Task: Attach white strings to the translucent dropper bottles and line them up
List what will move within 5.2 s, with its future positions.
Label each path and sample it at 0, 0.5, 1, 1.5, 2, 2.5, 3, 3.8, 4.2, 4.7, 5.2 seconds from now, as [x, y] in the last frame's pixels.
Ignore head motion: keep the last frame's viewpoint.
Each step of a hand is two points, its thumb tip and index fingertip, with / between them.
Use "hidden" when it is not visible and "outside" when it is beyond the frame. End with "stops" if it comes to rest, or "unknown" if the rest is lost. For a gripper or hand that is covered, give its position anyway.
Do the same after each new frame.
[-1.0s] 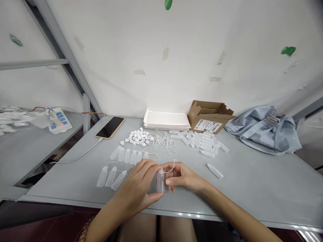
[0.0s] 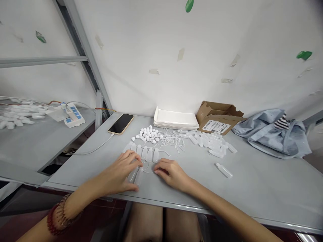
translucent dropper bottle: [224, 170] [224, 170] [222, 168] [220, 166] [202, 151] [190, 152] [183, 154] [170, 170] [152, 180] [146, 179] [147, 181]
white string: hidden hidden hidden [184, 149] [186, 148] [175, 160] [182, 148] [173, 159] [162, 173] [156, 174] [158, 174]
left hand: [136, 187]/[143, 169] [135, 187]/[142, 167] [152, 169]/[154, 157] [185, 146]/[184, 150] [195, 142]/[192, 146] [187, 149]/[184, 151] [179, 144]/[176, 157] [164, 172]/[170, 161] [146, 188]/[156, 172] [141, 186]/[152, 173] [142, 189]/[151, 172]
right hand: [156, 172]/[153, 174] [158, 170]/[155, 169] [217, 163]/[217, 159] [215, 165]/[214, 165] [199, 153]/[197, 150] [185, 154]/[183, 149] [184, 150]/[176, 153] [171, 162]/[164, 164] [167, 178]/[166, 170] [163, 176]/[159, 178] [186, 156]/[184, 155]

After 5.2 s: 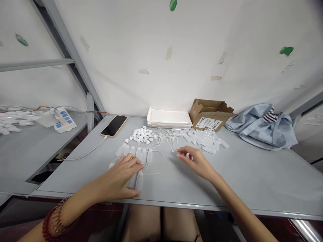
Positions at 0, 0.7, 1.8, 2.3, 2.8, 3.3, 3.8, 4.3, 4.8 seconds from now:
translucent dropper bottle: [209, 150] [210, 148] [189, 151] [179, 153] [174, 153] [172, 155] [162, 157] [159, 157] [156, 157]
white string: hidden [168, 140] [180, 149] [180, 145] [176, 149] [175, 153] [166, 152] [164, 153] [161, 153]
left hand: [136, 190]/[145, 173] [166, 140]/[168, 144] [185, 148]/[185, 148] [181, 157]/[177, 155] [176, 161]/[173, 150] [169, 161]/[172, 153] [160, 164]/[164, 151] [156, 165]/[160, 152] [155, 163]/[156, 153]
right hand: [178, 155]/[177, 153] [207, 144]/[204, 143] [183, 154]/[183, 151] [175, 157]/[174, 156] [172, 157]/[179, 156] [169, 158]/[172, 150] [166, 155]/[164, 159] [166, 154]/[162, 155] [165, 155]/[161, 156]

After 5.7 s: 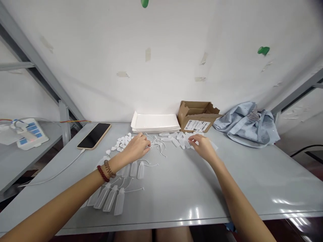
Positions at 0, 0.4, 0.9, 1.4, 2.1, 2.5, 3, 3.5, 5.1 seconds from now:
translucent dropper bottle: hidden hidden [180, 139] [177, 143] [176, 149] [176, 156] [171, 158] [152, 171] [151, 174]
white string: hidden [155, 143] [166, 137] [162, 149] [164, 154] [166, 149] [163, 157] [161, 166] [160, 168]
left hand: [150, 147]/[150, 149] [154, 148]/[153, 152] [162, 137]/[162, 139] [167, 141]/[165, 138] [173, 148]/[170, 150] [171, 157]/[173, 145] [167, 163]/[170, 150] [148, 176]/[155, 164] [169, 153]/[169, 154]
right hand: [190, 141]/[188, 142] [185, 143]/[179, 141] [185, 146]/[174, 143] [177, 145]/[174, 144] [170, 152]/[169, 144] [174, 150]/[169, 153] [171, 153]/[166, 155] [161, 162]/[154, 160] [169, 151]/[168, 152]

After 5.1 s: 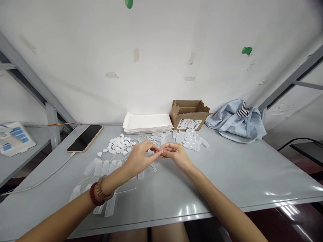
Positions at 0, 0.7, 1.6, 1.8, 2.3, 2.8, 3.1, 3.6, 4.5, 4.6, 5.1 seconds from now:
translucent dropper bottle: hidden [155, 136] [153, 147] [153, 148] [154, 150] [155, 152] [155, 152] [158, 149] [155, 154] stops
white string: [160, 152] [149, 145] [149, 157] [148, 158] [156, 134] [158, 134] [163, 145] [165, 143] [159, 151] stops
left hand: [159, 152]/[160, 153] [146, 143]/[145, 147] [151, 149]/[151, 155] [152, 148]/[153, 153] [152, 145]/[155, 144] [151, 143]/[154, 145] [152, 147]/[154, 147] [157, 156]/[157, 140] [151, 157]/[158, 146] [151, 157]/[158, 146] [152, 160]/[157, 147]
right hand: [160, 150]/[159, 151] [159, 140]/[154, 138] [156, 151]/[146, 143] [154, 153]/[147, 144] [155, 152]/[150, 146] [157, 153]/[152, 146] [158, 152]/[154, 146] [160, 148]/[155, 139] [158, 147]/[156, 146] [159, 148]/[157, 144] [160, 145]/[157, 149]

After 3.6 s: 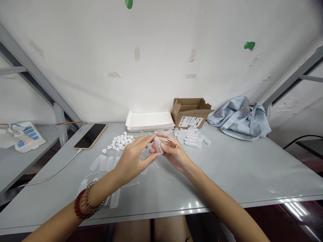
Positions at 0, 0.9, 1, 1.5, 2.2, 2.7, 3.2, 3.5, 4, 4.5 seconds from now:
translucent dropper bottle: [159, 145] [156, 150] [156, 150] [155, 150] [152, 166] stops
white string: [166, 140] [160, 147] [160, 148] [160, 148] [159, 160] [158, 163] stops
white string: hidden hidden hidden hidden hidden hidden hidden hidden [143, 144] [147, 130]
left hand: [158, 152]/[158, 137] [153, 154]/[159, 142] [153, 153]/[160, 142] [154, 156]/[159, 143] [152, 173]/[154, 162] [151, 175]/[153, 162] [134, 148]/[135, 147] [140, 150]/[141, 151] [143, 147]/[143, 151] [144, 132]/[142, 134]
right hand: [161, 144]/[157, 136] [159, 143]/[157, 143] [160, 144]/[158, 141] [161, 142]/[158, 145] [158, 160]/[155, 163] [160, 156]/[156, 159] [177, 137]/[173, 138] [174, 141]/[165, 138] [167, 142]/[165, 141] [166, 138]/[168, 133]

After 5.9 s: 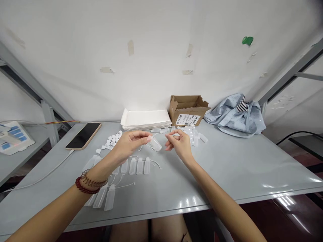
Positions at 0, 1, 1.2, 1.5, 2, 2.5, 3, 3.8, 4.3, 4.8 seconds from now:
translucent dropper bottle: [155, 144] [164, 138] [164, 137] [160, 140] [159, 155] [153, 166] stops
white string: [160, 133] [170, 131] [170, 133] [165, 137] [162, 146] [158, 161] [163, 161] stops
left hand: [152, 138]/[152, 136] [161, 133]/[162, 129] [166, 141]/[164, 128] [163, 146]/[161, 132] [160, 161]/[162, 146] [154, 175]/[157, 160] [155, 168]/[155, 152] [133, 138]/[135, 141] [128, 142]/[131, 145] [129, 142]/[129, 146]
right hand: [167, 133]/[170, 135] [165, 141]/[161, 141] [166, 140]/[162, 140] [161, 142]/[159, 142] [162, 145]/[159, 140] [161, 160]/[159, 163] [168, 148]/[165, 150] [172, 137]/[168, 134] [165, 135]/[162, 132] [171, 135]/[163, 131]

